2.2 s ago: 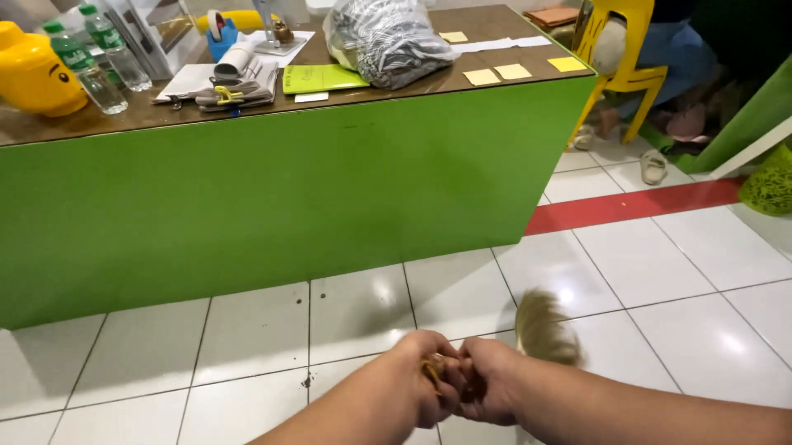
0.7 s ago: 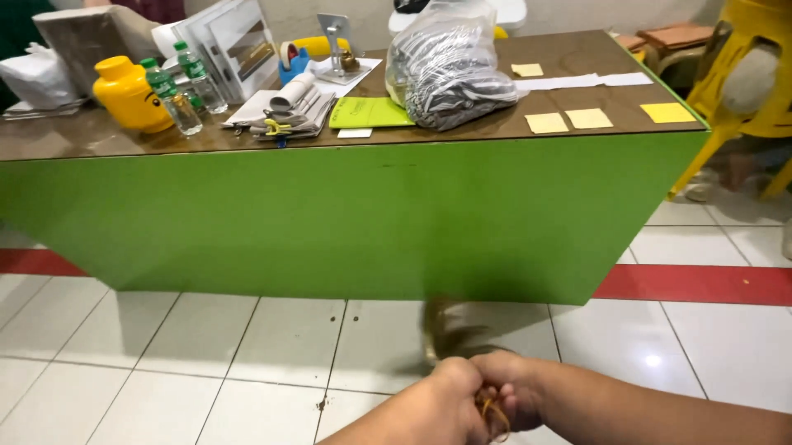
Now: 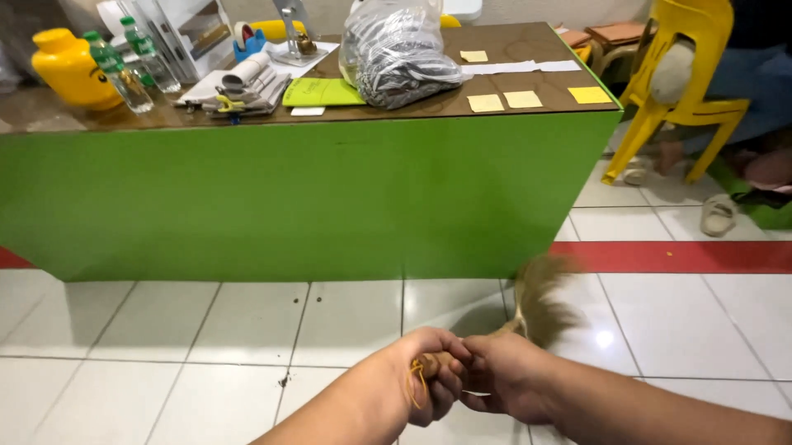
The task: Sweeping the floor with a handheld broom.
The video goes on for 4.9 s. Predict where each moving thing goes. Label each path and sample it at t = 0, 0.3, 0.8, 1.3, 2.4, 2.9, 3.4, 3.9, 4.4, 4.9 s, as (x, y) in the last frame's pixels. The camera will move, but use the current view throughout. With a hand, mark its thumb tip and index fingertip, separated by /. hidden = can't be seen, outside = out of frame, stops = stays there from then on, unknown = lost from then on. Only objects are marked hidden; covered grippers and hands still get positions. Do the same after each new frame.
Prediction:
soft grass broom with wooden handle: (520, 324) (403, 421) outside outside outside outside outside outside outside outside
left hand: (463, 350)/(437, 360) (342, 442)/outside outside outside outside outside outside outside outside outside
right hand: (461, 348)/(464, 360) (410, 438)/outside outside outside outside outside outside outside outside outside

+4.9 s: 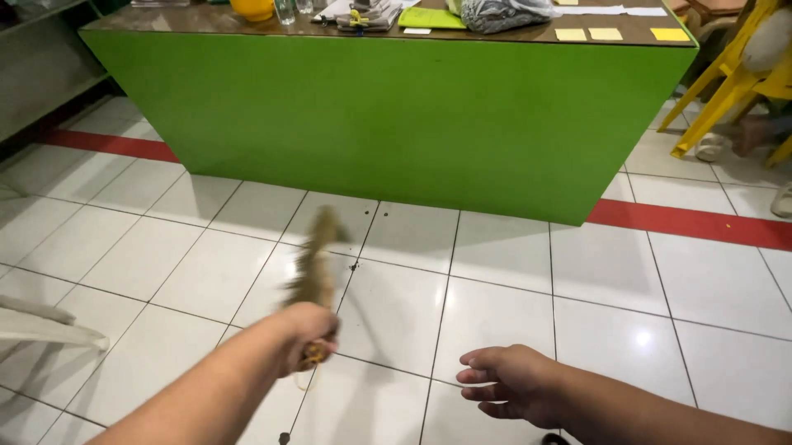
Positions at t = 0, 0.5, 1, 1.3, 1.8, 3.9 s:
soft grass broom with wooden handle: (322, 282) (675, 303) (472, 288) (438, 235) (603, 225) (554, 231)
left hand: (334, 329)/(333, 334) (581, 305)/(576, 305) (447, 298)/(444, 296) (476, 293)/(474, 292) (547, 258)/(541, 258) (709, 291)/(716, 302)
right hand: (474, 360)/(464, 365) (589, 310)/(582, 324) (620, 304)/(603, 311) (596, 290)/(579, 298) (541, 254)/(541, 262) (633, 268)/(634, 282)

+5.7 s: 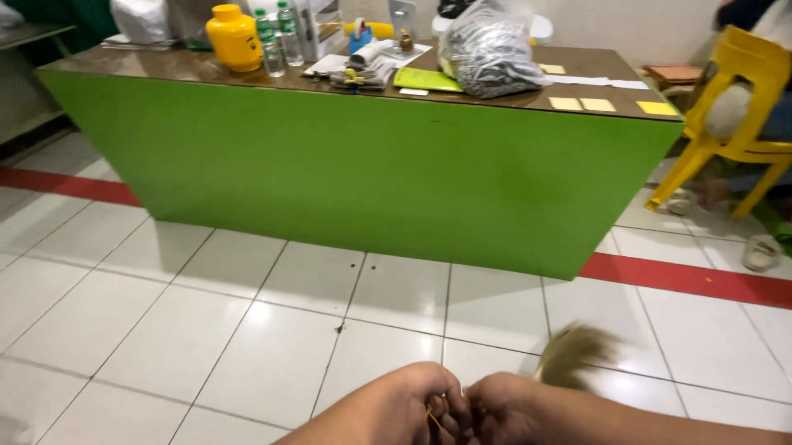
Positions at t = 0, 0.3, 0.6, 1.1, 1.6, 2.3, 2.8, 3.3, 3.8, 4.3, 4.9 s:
soft grass broom with wooden handle: (552, 368) (389, 369) (322, 319) (734, 318) (595, 339) (643, 304) (503, 284) (398, 270) (475, 278) (411, 249) (572, 247)
left hand: (460, 385)/(458, 399) (438, 421)/(448, 434) (476, 334)/(484, 342) (644, 338)/(643, 338) (676, 345)/(686, 353) (569, 332)/(563, 329) unknown
right hand: (461, 395)/(454, 406) (424, 403)/(427, 415) (452, 326)/(440, 347) (638, 330)/(629, 338) (617, 365)/(629, 376) (555, 319)/(555, 330) unknown

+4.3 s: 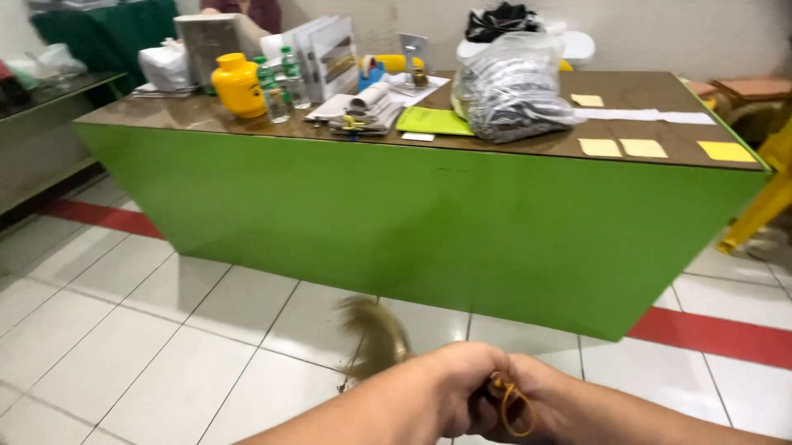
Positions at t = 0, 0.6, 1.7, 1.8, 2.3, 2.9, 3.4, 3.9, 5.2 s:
soft grass broom with wooden handle: (389, 350) (601, 348) (420, 414) (343, 425) (238, 402) outside outside outside outside
left hand: (503, 380)/(494, 393) (600, 376)/(609, 378) outside outside outside outside outside outside outside
right hand: (474, 367)/(485, 379) (541, 370)/(536, 378) outside outside outside outside outside outside outside

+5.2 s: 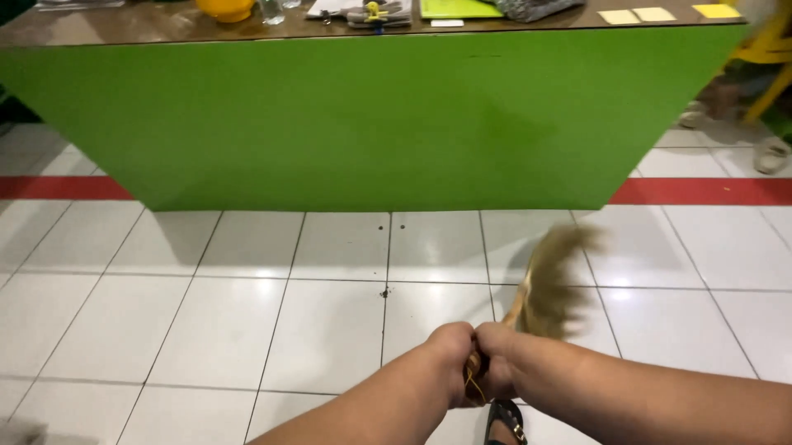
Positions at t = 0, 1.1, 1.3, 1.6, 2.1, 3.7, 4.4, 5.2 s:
soft grass broom with wooden handle: (521, 300) (657, 238) (562, 279) (430, 232) (517, 187) (491, 213) (696, 209) (407, 246)
left hand: (474, 329)/(495, 343) (561, 270)/(559, 280) (501, 278)/(502, 291) (500, 262)/(512, 284) (482, 206)/(475, 208) unknown
right hand: (464, 344)/(444, 352) (666, 288)/(661, 286) (589, 323)/(598, 323) (493, 270)/(504, 266) (458, 193)/(443, 197) (548, 251)/(561, 252) (722, 267)/(718, 273) (526, 307)/(540, 312)

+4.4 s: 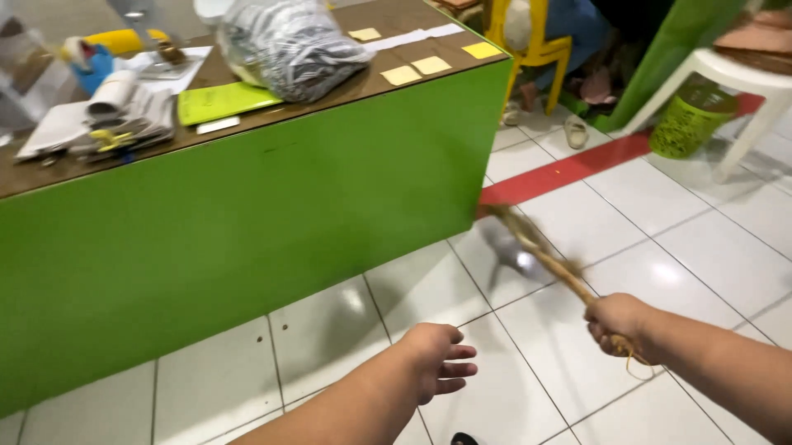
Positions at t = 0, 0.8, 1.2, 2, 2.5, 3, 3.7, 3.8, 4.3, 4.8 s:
soft grass broom with wooden handle: (544, 257) outside (519, 343) (473, 406) outside (561, 434) (755, 330) (700, 365) (610, 267) (764, 228)
left hand: (456, 335)/(463, 338) outside outside outside outside outside (739, 354)/(781, 379) (703, 370)/(743, 398) (728, 296)/(762, 301) (743, 253)/(771, 260)
right hand: (587, 314)/(586, 320) outside (581, 392)/(587, 404) outside outside outside (744, 361)/(734, 383) (717, 377)/(720, 401) (779, 303)/(791, 304) (740, 265)/(745, 268)

